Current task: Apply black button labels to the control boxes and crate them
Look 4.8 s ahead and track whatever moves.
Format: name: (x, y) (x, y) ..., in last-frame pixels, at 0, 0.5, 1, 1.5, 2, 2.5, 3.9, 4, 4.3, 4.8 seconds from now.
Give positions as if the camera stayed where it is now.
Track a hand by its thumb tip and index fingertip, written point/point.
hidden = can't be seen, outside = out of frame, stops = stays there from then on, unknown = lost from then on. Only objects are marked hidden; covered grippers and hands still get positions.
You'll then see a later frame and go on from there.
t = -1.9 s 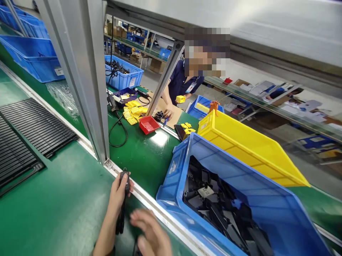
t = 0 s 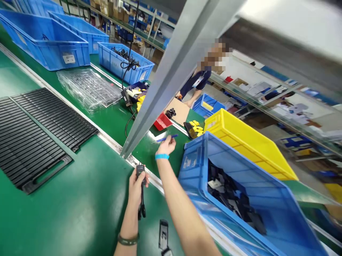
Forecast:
black control box with cable: (141, 174) outside hidden hidden hidden hidden hidden hidden hidden hidden
black button label: (141, 174) outside hidden hidden hidden hidden hidden hidden hidden hidden
left hand: (146, 171)/(145, 167) outside unknown
right hand: (170, 135)/(170, 135) outside unknown

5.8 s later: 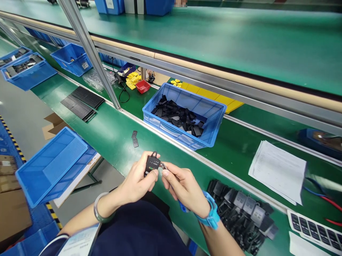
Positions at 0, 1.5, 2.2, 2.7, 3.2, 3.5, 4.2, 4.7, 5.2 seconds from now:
black control box with cable: (152, 166) (156, 167) (155, 168) (151, 166) (147, 161) (150, 162) (157, 165) stops
blue utility knife: (177, 196) (179, 185) (166, 174) (180, 177) (173, 174) (164, 166) (171, 171) stops
black button label: (152, 166) (156, 167) (155, 168) (150, 167) (146, 161) (149, 163) (157, 166) stops
left hand: (159, 169)/(159, 158) (157, 161)/(162, 156) (162, 160)/(164, 164) (155, 155)/(160, 157) (149, 149)/(154, 151) (153, 150)/(157, 152) (158, 152)/(163, 152) (156, 153)/(168, 165) (158, 153)/(169, 161)
right hand: (161, 170)/(160, 181) (166, 170)/(156, 164) (168, 176)/(161, 164) (178, 161)/(173, 157) (170, 167)/(165, 158) (162, 158)/(162, 157) (165, 161)/(158, 157) (169, 160)/(165, 161) (166, 164)/(166, 165)

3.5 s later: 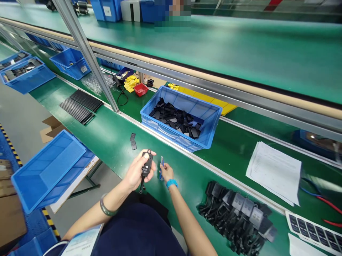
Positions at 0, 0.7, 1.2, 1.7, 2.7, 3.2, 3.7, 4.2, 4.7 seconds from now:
black control box with cable: (147, 164) (154, 167) (157, 167) (156, 167) (150, 168) (149, 167) (152, 169) stops
black button label: (146, 165) (154, 168) (156, 167) (156, 168) (169, 177) (201, 183) (169, 182) (172, 180) (175, 186)
left hand: (149, 152)/(154, 154) (155, 154)/(161, 154) (152, 155)/(164, 167) (154, 155)/(166, 163) (147, 156)/(159, 162) stops
right hand: (160, 160)/(160, 160) (162, 163)/(155, 159) (165, 162)/(161, 163) (163, 166)/(162, 167) (171, 166)/(174, 166) (203, 171)/(202, 173) (178, 169)/(179, 174) (168, 169)/(171, 173) (167, 170)/(170, 174)

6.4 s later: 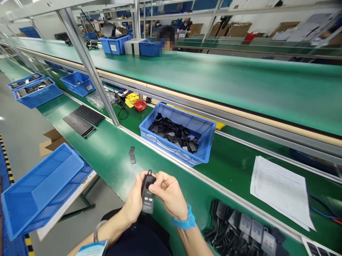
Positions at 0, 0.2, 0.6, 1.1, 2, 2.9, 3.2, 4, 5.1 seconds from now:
black control box with cable: (147, 188) (146, 188) (150, 193) (146, 191) (145, 185) (144, 193) (146, 193) (148, 198) (148, 193)
black button label: (149, 196) (164, 198) (151, 194) (147, 193) (164, 189) (178, 188) (161, 186) (168, 184) (166, 181)
left hand: (138, 172)/(154, 177) (140, 170)/(154, 177) (143, 178)/(153, 183) (143, 180)/(151, 184) (141, 170)/(149, 178) (144, 176)/(147, 188) (147, 176)/(149, 189) (148, 180)/(154, 190) (144, 177)/(151, 185)
right hand: (153, 182)/(160, 188) (166, 178)/(170, 183) (154, 177)/(161, 180) (144, 182)/(156, 185) (163, 173)/(165, 179) (176, 172)/(177, 174) (155, 179)/(162, 175) (174, 180)/(176, 174) (173, 181)/(174, 171)

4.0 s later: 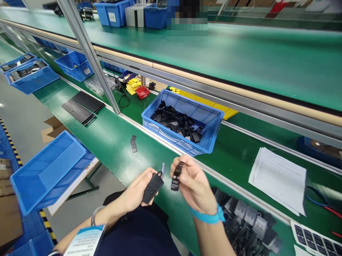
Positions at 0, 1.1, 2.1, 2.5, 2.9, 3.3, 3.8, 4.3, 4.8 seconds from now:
black control box with cable: (153, 188) (152, 183) (153, 185) (156, 181) (154, 182) (154, 183) (152, 183) (150, 167) (135, 163)
blue utility knife: (162, 170) (162, 170) (162, 170) (162, 170) (162, 170) (162, 170) (162, 170) (162, 170) (157, 175)
black button label: (176, 176) (174, 173) (187, 172) (167, 176) (178, 176) (178, 178) (176, 180) (146, 185) (128, 170)
left hand: (153, 170)/(158, 180) (149, 168)/(156, 175) (155, 175)/(161, 178) (162, 181)/(165, 173) (156, 174)/(162, 179) (155, 173)/(161, 179) (153, 175)/(161, 176) (154, 171)/(149, 154) (140, 160)/(136, 153)
right hand: (184, 173)/(185, 166) (182, 174)/(182, 162) (193, 177)/(198, 172) (168, 173)/(175, 168) (180, 171)/(185, 168) (180, 173)/(184, 170) (179, 175)/(183, 171) (144, 187)/(145, 180) (160, 162)/(161, 161)

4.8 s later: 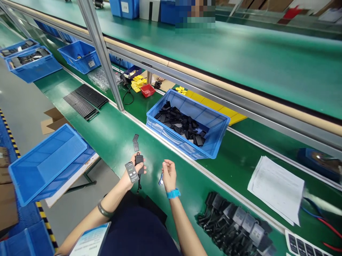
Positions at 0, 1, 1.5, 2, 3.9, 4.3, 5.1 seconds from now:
black control box with cable: (139, 164) (109, 125) (108, 130) (110, 116) outside outside outside
blue utility knife: (161, 178) (140, 103) (143, 93) (147, 83) hidden hidden hidden
black button label: (131, 171) (102, 128) (101, 132) (103, 118) hidden hidden outside
left hand: (145, 162)/(141, 153) (111, 121)/(111, 122) (110, 125)/(109, 129) (111, 111)/(112, 114) outside outside unknown
right hand: (163, 164)/(164, 163) (139, 103)/(139, 104) unknown

